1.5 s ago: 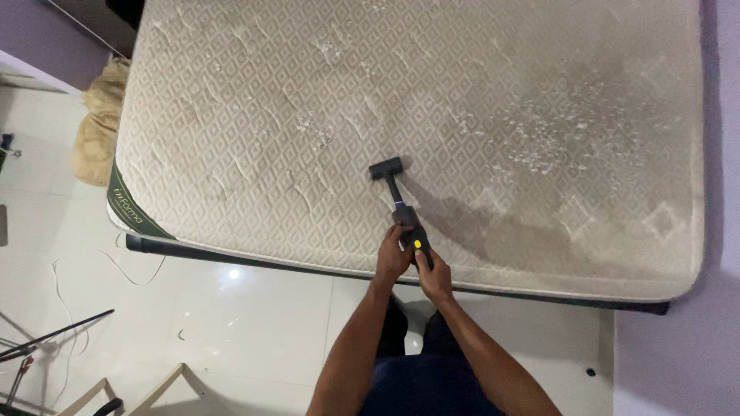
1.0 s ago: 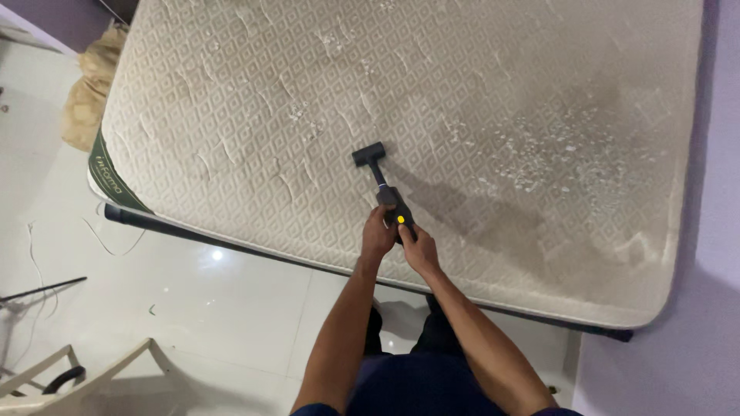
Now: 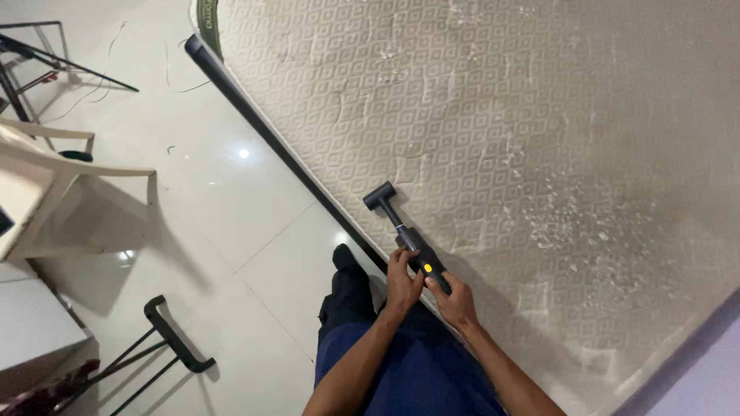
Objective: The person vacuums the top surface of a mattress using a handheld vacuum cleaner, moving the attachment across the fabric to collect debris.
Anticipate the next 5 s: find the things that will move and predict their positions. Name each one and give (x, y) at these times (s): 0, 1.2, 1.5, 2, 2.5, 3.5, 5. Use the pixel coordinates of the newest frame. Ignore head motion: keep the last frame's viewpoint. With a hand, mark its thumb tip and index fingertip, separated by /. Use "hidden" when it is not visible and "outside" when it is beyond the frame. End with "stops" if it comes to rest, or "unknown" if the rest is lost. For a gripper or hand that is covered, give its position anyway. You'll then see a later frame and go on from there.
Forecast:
black handheld vacuum cleaner: (409, 240) (325, 163) (333, 171) (363, 199) (387, 228) (344, 187) (384, 224)
left hand: (424, 267)/(415, 251) (339, 192)/(332, 176) (348, 200)/(340, 184) (375, 228)/(367, 211) (399, 257)/(391, 240) (356, 213)/(350, 200) (398, 254)/(389, 235)
right hand: (429, 279)/(435, 282) (331, 191)/(345, 194) (340, 202)/(353, 203) (374, 231)/(389, 225) (402, 263)/(413, 263) (351, 216)/(365, 220) (400, 260)/(412, 255)

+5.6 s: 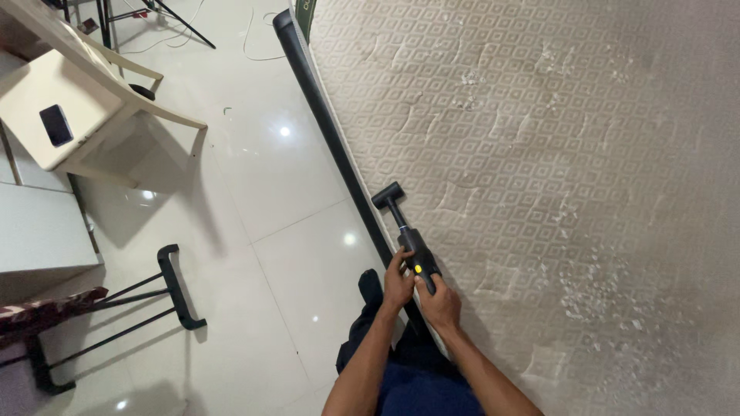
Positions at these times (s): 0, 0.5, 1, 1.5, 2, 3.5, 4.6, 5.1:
black handheld vacuum cleaner: (410, 239) (384, 210) (364, 181) (375, 200) (398, 234) (368, 188) (410, 249) (426, 270)
left hand: (412, 271)/(412, 252) (387, 242)/(386, 222) (369, 213)/(366, 195) (381, 233)/(376, 212) (402, 263)/(397, 244) (375, 220)/(371, 203) (413, 279)/(409, 260) (430, 300)/(426, 280)
right hand: (417, 277)/(427, 280) (387, 245)/(398, 246) (365, 211)/(378, 215) (378, 234)/(391, 234) (403, 272)/(414, 273) (367, 220)/(378, 223) (416, 289)/(427, 289) (435, 316)/(444, 313)

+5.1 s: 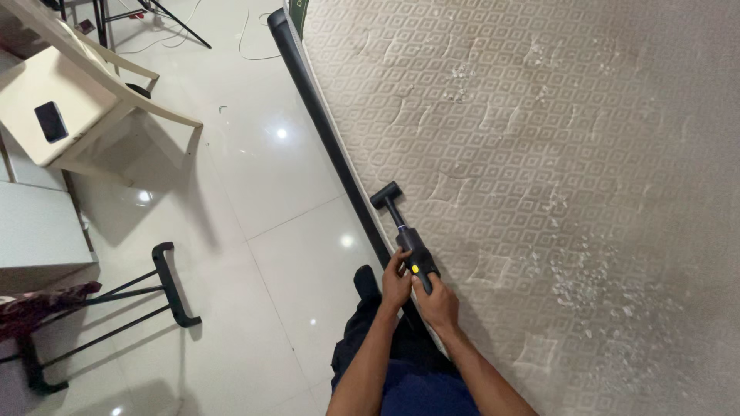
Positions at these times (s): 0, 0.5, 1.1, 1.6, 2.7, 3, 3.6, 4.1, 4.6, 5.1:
black handheld vacuum cleaner: (408, 239) (383, 214) (354, 179) (365, 190) (411, 259) (419, 268) (404, 237) (387, 205) (393, 220) (407, 254)
left hand: (413, 270)/(409, 251) (387, 246)/(384, 230) (361, 210)/(356, 193) (372, 223)/(368, 202) (415, 286)/(405, 264) (424, 296)/(419, 279) (409, 265)/(405, 249) (391, 232)/(388, 217) (399, 248)/(390, 229) (408, 283)/(400, 260)
right hand: (414, 278)/(424, 278) (384, 250)/(396, 251) (351, 210)/(364, 213) (364, 222)/(376, 224) (419, 300)/(429, 299) (429, 309)/(439, 313) (410, 274)/(421, 275) (390, 238)/(400, 243) (399, 256)/(411, 255) (415, 294)/(424, 291)

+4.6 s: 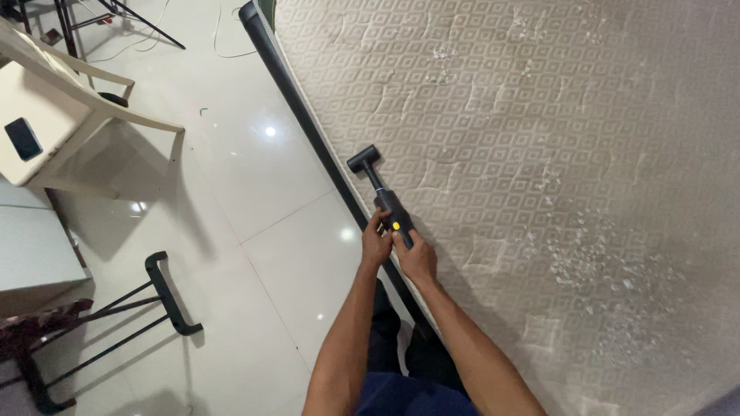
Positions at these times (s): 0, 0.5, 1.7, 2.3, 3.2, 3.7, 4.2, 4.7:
black handheld vacuum cleaner: (387, 200) (403, 233) (403, 217) (401, 212) (434, 288) (409, 247) (391, 213) (402, 226)
left hand: (395, 227)/(385, 210) (406, 261)/(396, 239) (407, 247)/(404, 229) (407, 244)/(397, 220) (442, 317)/(426, 293) (415, 277)/(404, 253) (399, 241)/(392, 222) (407, 259)/(402, 237)
right hand: (395, 234)/(407, 233) (412, 270)/(422, 267) (413, 254)/(422, 258) (412, 247)/(421, 253) (449, 334)/(456, 334) (420, 287)/(429, 292) (399, 247)/(410, 252) (411, 263)/(422, 265)

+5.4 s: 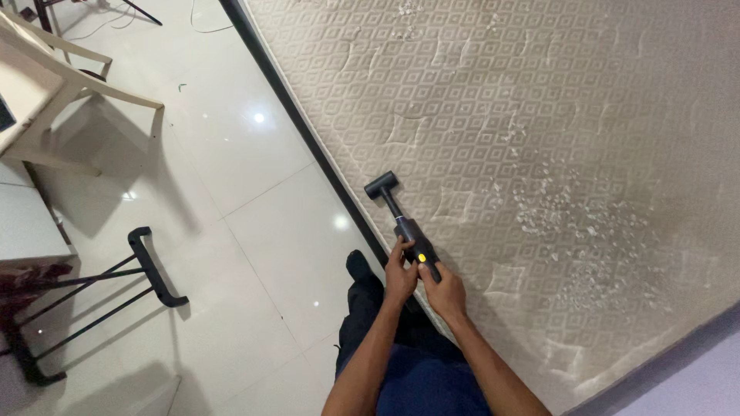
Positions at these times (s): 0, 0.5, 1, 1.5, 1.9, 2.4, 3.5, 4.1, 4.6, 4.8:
black handheld vacuum cleaner: (407, 229) (384, 197) (369, 167) (378, 189) (396, 212) (415, 252) (366, 186) (355, 180) (383, 211) (394, 225)
left hand: (418, 259)/(401, 236) (392, 227)/(380, 205) (377, 196)/(373, 181) (386, 216)/(373, 195) (405, 239)/(392, 218) (423, 284)/(411, 260) (376, 218)/(368, 197) (367, 210)/(360, 193) (393, 243)/(386, 224) (402, 257)/(397, 236)
right hand: (422, 266)/(426, 272) (394, 231)/(403, 235) (377, 197)/(385, 203) (389, 220)/(398, 227) (407, 245)/(416, 248) (427, 294)/(438, 297) (367, 219)/(380, 221) (354, 213)/(368, 213) (386, 248)/(400, 247) (398, 264)/(411, 263)

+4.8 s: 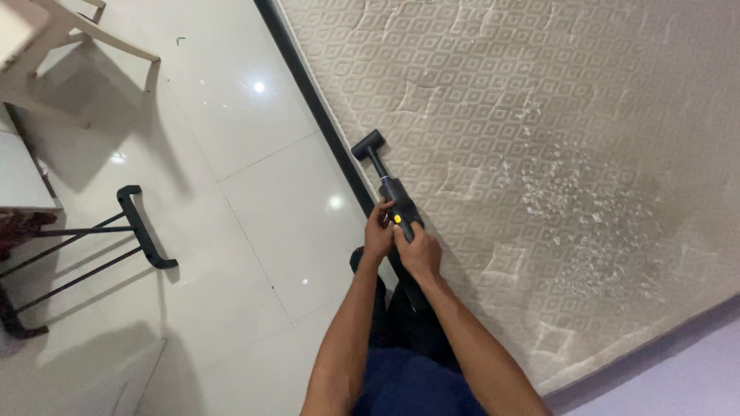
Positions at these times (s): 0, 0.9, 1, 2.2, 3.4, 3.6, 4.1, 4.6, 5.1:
black handheld vacuum cleaner: (392, 190) (408, 206) (403, 201) (378, 178) (422, 245) (420, 242) (398, 213) (383, 179) (391, 203)
left hand: (398, 224)/(394, 203) (413, 242)/(409, 221) (408, 235)/(404, 214) (385, 211)/(378, 191) (429, 277)/(421, 257) (427, 275)/(419, 254) (405, 248)/(399, 225) (390, 211)/(384, 193) (397, 237)/(392, 215)
right hand: (396, 228)/(408, 228) (411, 248)/(424, 246) (406, 239)/(420, 237) (377, 215)/(391, 215) (427, 291)/(439, 286) (424, 287)/(437, 282) (400, 253)/(413, 254) (383, 215)/(397, 218) (392, 243)/(406, 241)

